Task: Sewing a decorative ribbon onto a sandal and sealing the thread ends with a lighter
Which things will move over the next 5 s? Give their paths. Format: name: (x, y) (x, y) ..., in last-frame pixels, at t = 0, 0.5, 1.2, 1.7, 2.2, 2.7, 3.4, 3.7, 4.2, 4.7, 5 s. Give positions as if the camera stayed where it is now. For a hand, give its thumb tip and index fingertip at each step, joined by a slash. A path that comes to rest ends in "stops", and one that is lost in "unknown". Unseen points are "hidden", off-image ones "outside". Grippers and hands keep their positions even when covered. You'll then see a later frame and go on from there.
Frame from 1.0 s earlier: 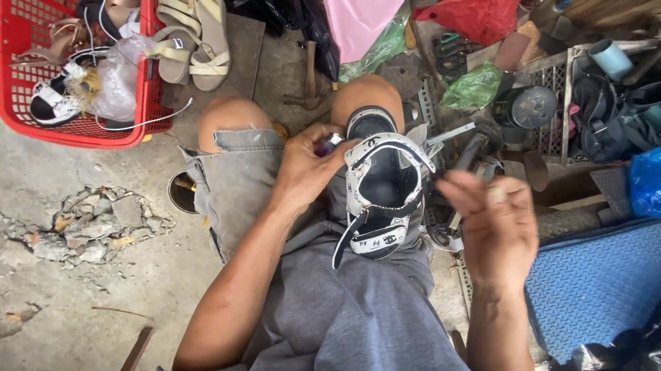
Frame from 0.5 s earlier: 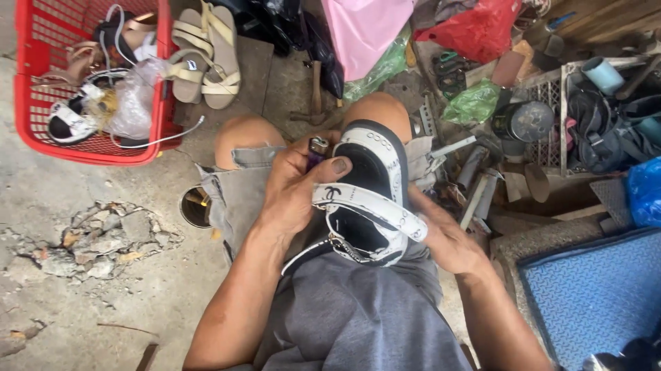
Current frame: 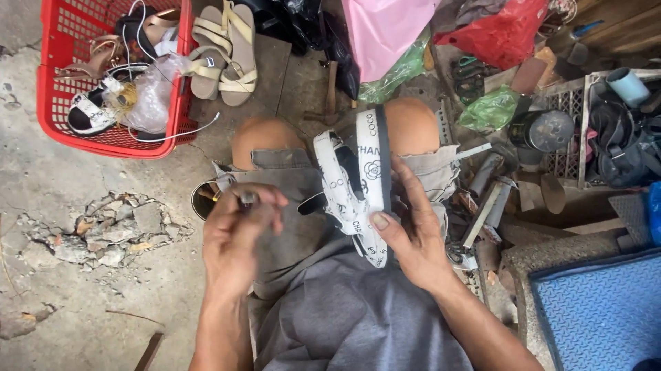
white and black logo-print sandal: (358, 180) (365, 176) (371, 175) (406, 139) (387, 125) (380, 139) (371, 131) stops
purple lighter: (246, 200) (317, 218) (335, 193) (314, 223) (291, 181) (287, 156) (323, 174) (353, 171) (353, 176) (355, 173) (330, 174)
left hand: (263, 199)/(272, 195) (361, 215)/(346, 196) (374, 190)/(364, 181) (358, 216)/(335, 179) (324, 179)/(317, 145) (318, 154)/(324, 124) (330, 172)/(340, 168) (348, 155)/(360, 184) (343, 159)/(362, 184) (344, 156)/(376, 176) (318, 152)/(347, 171)
right hand: (371, 221)/(392, 160) (370, 224)/(405, 155) (388, 196)/(386, 155) (391, 207)/(447, 138) (398, 207)/(395, 190) (394, 193)/(389, 185) (377, 186)/(365, 185) (374, 190)/(363, 185) (369, 195)/(357, 187) (365, 198)/(353, 198) (371, 195)/(360, 193)

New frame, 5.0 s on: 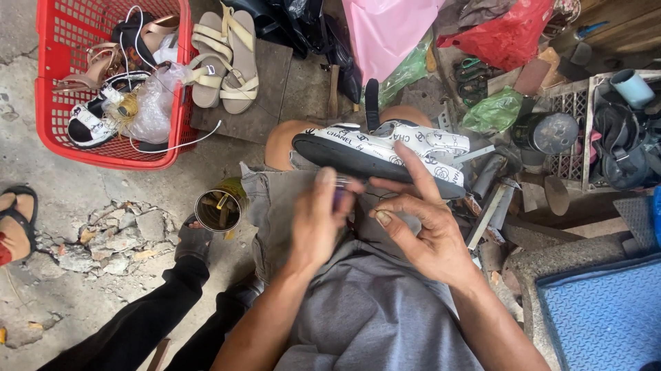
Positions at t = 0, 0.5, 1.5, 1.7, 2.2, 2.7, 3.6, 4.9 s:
white and black logo-print sandal: (380, 155) (390, 161) (422, 153) (413, 157) (425, 157) (409, 161) (441, 135) (212, 77)
purple lighter: (339, 193) (287, 175) (321, 215) (352, 214) (381, 188) (386, 190) (342, 201) (207, 149)
left hand: (327, 171)/(355, 188) (331, 185)/(312, 175) (353, 216)/(347, 184) (379, 220)/(382, 191) (406, 189)/(401, 179) (419, 194)/(410, 178) (372, 210)/(371, 174) (225, 134)/(218, 135)
right hand: (382, 216)/(371, 214) (478, 219)/(457, 216) (428, 212)/(417, 170) (426, 215)/(423, 172) (445, 195)/(448, 164) (427, 182)/(447, 150) (464, 162)/(474, 152) (524, 179)/(508, 202)

